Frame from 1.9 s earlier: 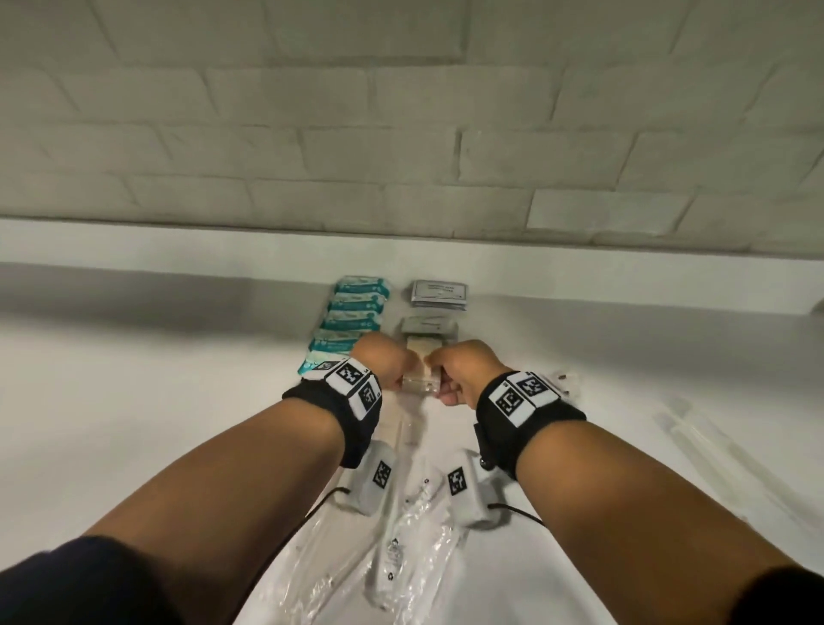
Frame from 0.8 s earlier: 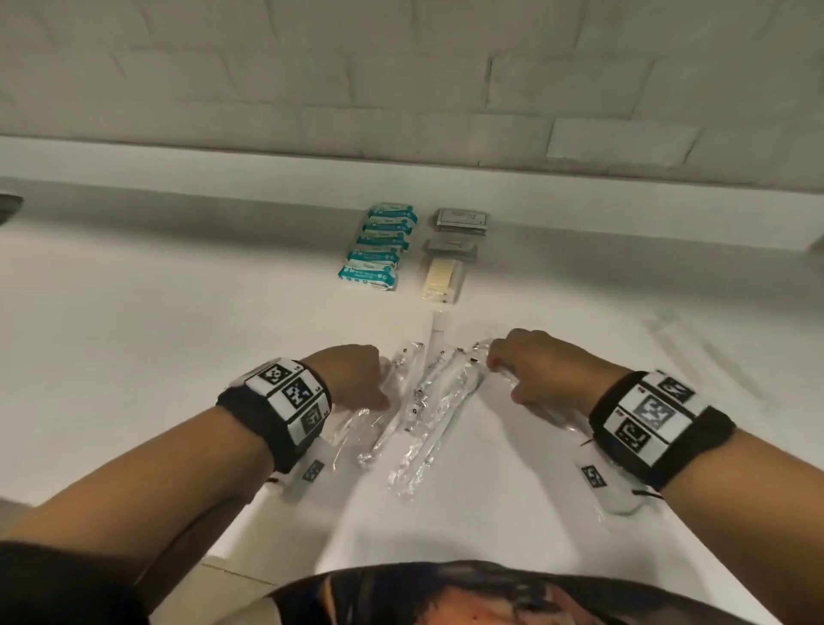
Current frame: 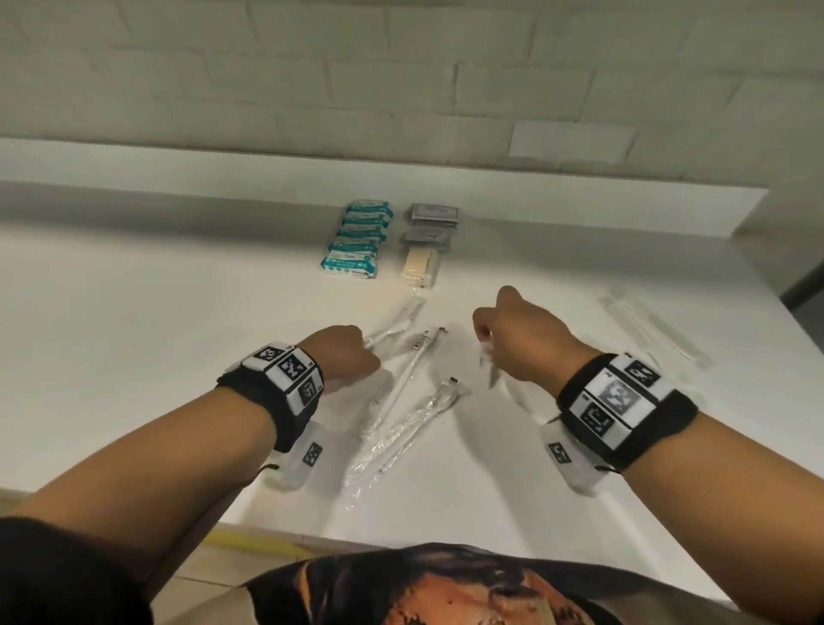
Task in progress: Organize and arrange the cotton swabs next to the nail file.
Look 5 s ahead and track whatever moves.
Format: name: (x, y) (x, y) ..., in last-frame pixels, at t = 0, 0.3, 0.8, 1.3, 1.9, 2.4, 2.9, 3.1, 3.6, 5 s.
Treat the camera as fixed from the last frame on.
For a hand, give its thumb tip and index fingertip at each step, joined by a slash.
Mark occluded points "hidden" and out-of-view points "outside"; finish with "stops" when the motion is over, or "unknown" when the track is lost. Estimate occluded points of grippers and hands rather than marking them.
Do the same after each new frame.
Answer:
wrapped long white swab: (393, 325) (415, 315) (404, 341) (420, 284) (511, 245) (500, 254) (503, 299) hidden hidden (529, 271)
wrapped long white swab: (403, 379) (403, 379) (377, 343) (397, 299) (502, 260) (486, 265) (533, 295) (533, 295) (530, 291) (552, 282)
wrapped long white swab: hidden hidden hidden (408, 410) (615, 312) (561, 323) (567, 276) (556, 287) (586, 235) (591, 268)
wrapped long white swab: hidden hidden hidden hidden hidden hidden (666, 290) (672, 260) stops
left hand: (371, 364)/(356, 364) (383, 355)/(370, 357) (364, 372)/(353, 372) (394, 336)/(382, 344) (504, 292)/(493, 296) (492, 294)/(473, 299) (519, 274)/(495, 268) (526, 298)/(517, 287) (527, 312)/(535, 288) (572, 337)/(557, 297)
right hand: (505, 336)/(488, 339) (513, 352)/(530, 345) (505, 333)/(503, 310) (462, 409)/(460, 392) (648, 359)/(643, 348) (612, 358)/(611, 359) (628, 284)/(618, 269) (587, 280)/(552, 266) (578, 215)/(583, 219) (612, 304)/(612, 304)

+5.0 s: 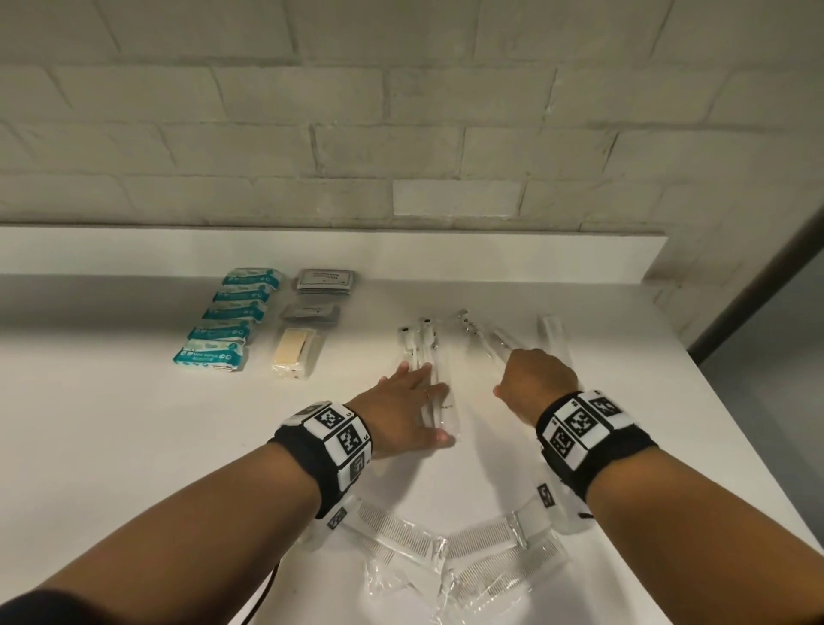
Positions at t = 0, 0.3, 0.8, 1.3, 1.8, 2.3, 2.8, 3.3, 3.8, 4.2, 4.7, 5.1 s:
wrapped long white swab: (408, 358) (409, 353) (411, 353) (399, 333) (384, 301) stops
wrapped long white swab: (434, 370) (435, 369) (436, 370) (420, 340) (403, 309) stops
wrapped long white swab: (487, 341) (494, 328) (477, 348) (437, 341) (418, 308) stops
wrapped long white swab: (514, 347) (514, 347) (514, 347) (514, 347) (514, 347) (495, 338) (452, 331) (456, 330) (460, 326) (472, 291) (445, 322) (440, 319)
wrapped long white swab: (554, 338) (554, 338) (554, 338) (554, 338) (554, 338) (554, 338) (554, 338) (554, 338) (554, 338) (530, 323) (505, 308) (480, 300)
left hand: (455, 441)/(447, 382) (451, 439)/(449, 379) (415, 437)/(432, 362) (430, 412)/(431, 343) (417, 367)/(412, 308) (432, 374)/(431, 321) (428, 375)/(429, 320) (426, 375)/(431, 324) (423, 372)/(431, 324) (424, 372)/(431, 326) (459, 374)/(459, 315) (456, 376)/(463, 330)
right hand: (509, 384)/(512, 382) (504, 358)/(512, 345) (493, 397)/(488, 387) (437, 381)/(439, 363) (422, 336)/(417, 328) (507, 337)/(513, 337) (481, 346)/(446, 332) (464, 353)/(470, 350) (458, 336)/(483, 323) (491, 312)/(491, 301) (525, 335)/(536, 327) (518, 328)/(487, 312)

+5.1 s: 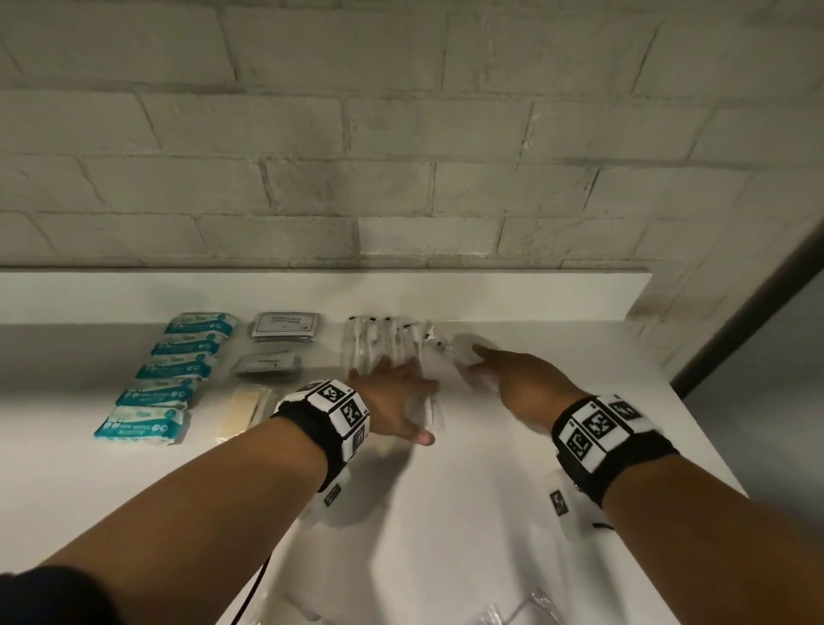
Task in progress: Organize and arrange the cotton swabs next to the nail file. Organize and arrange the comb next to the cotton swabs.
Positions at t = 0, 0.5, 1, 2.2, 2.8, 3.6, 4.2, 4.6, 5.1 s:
wrapped long white swab: (457, 357) (466, 341) (444, 371) (432, 355) stops
wrapped white comb: outside outside outside outside (351, 599) (373, 622) (372, 613) (471, 514) (594, 441)
wrapped white comb: hidden hidden hidden outside outside outside (387, 620) (485, 521) (626, 507)
wrapped white comb: hidden hidden hidden outside outside (481, 582) outside (517, 512) (563, 485)
wrapped white comb: hidden hidden hidden outside outside outside outside (533, 563) (622, 574)
wrapped white comb: hidden hidden hidden outside outside outside outside (535, 578) (608, 600)
left hand: (433, 441)/(440, 382) (431, 438)/(438, 383) (428, 432)/(433, 381) outside/(348, 579) outside outside outside/(325, 618) (445, 540)/(420, 554) (602, 481)/(584, 482)
right hand: (500, 381)/(465, 362) (510, 369)/(506, 350) (457, 391)/(457, 374) (505, 553)/(491, 520) outside outside outside outside/(595, 622) (654, 444)/(654, 442)

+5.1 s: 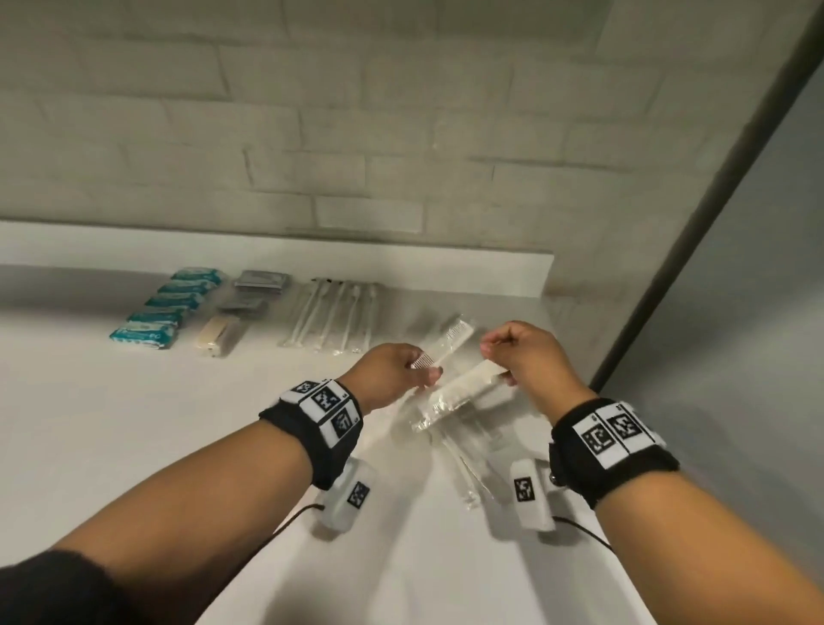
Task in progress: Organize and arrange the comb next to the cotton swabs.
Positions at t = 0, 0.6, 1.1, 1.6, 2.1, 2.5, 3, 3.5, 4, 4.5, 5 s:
wrapped white comb: (443, 345) (423, 342) (424, 332) (420, 332) (424, 332) hidden hidden hidden hidden hidden hidden
wrapped white comb: (460, 392) (468, 339) (448, 333) (435, 323) (447, 324) (447, 324) (447, 324) (447, 324) (447, 324) hidden hidden
wrapped white comb: (479, 429) (479, 429) (479, 429) (479, 429) (443, 398) (481, 366) (471, 343) (470, 336) stops
wrapped white comb: (470, 461) (470, 461) (470, 461) (470, 461) (470, 461) (470, 461) (470, 461) (479, 457) (507, 386) (496, 334) (498, 331)
left hand: (441, 369)/(435, 375) (407, 324)/(405, 311) (426, 349)/(421, 336) (428, 344)/(423, 330) (424, 346)/(424, 322) (444, 335)/(440, 316) (451, 350)/(445, 326) (452, 349)/(448, 323) (452, 349)/(449, 321) (473, 330)/(467, 306) (477, 355)/(476, 325)
right hand: (483, 349)/(481, 346) (493, 337)/(489, 334) (445, 349)/(443, 326) (427, 337)/(441, 334) (459, 371)/(449, 376) (503, 346)/(483, 344) (475, 352)/(464, 322) (433, 419)/(442, 394) (496, 353)/(482, 330) (500, 367)/(495, 330) (501, 362)/(496, 320)

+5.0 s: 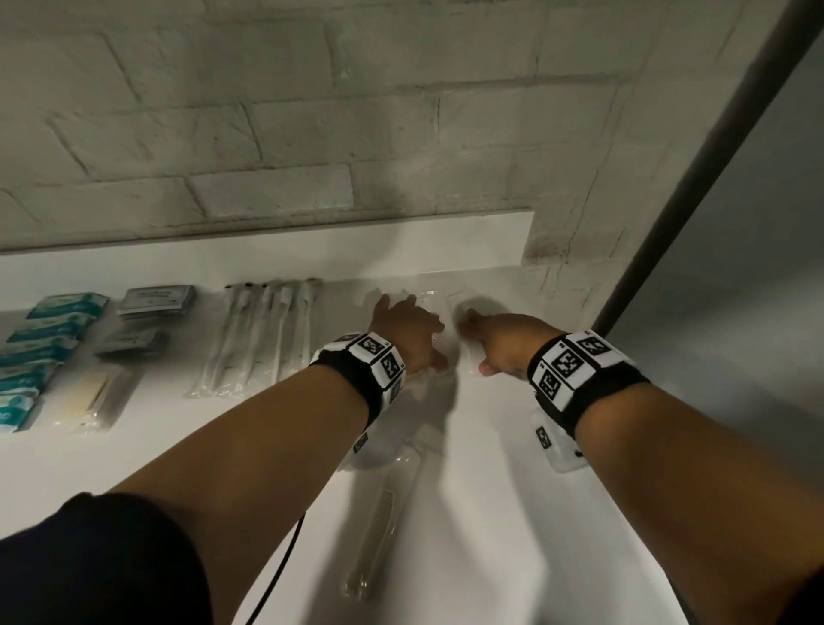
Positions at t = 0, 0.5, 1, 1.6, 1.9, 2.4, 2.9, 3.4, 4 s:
wrapped white comb: (382, 522) (380, 534) (459, 351) (516, 338) (506, 337) (486, 337) (484, 335) (485, 334) (467, 334)
left hand: (450, 365)/(444, 321) (430, 342)/(442, 323) (413, 328)/(439, 323) (477, 358)/(470, 328) (488, 361)/(480, 324) (450, 356)/(441, 318) (466, 366)/(454, 330) (463, 354)/(454, 318) (421, 355)/(419, 328)
right hand: (482, 368)/(469, 310) (405, 488)/(398, 483) (498, 360)/(483, 357) (522, 346)/(507, 310) (517, 348)/(497, 310) (492, 358)/(482, 339) (487, 363)/(472, 335) (486, 353)/(472, 329) (459, 369)/(453, 352)

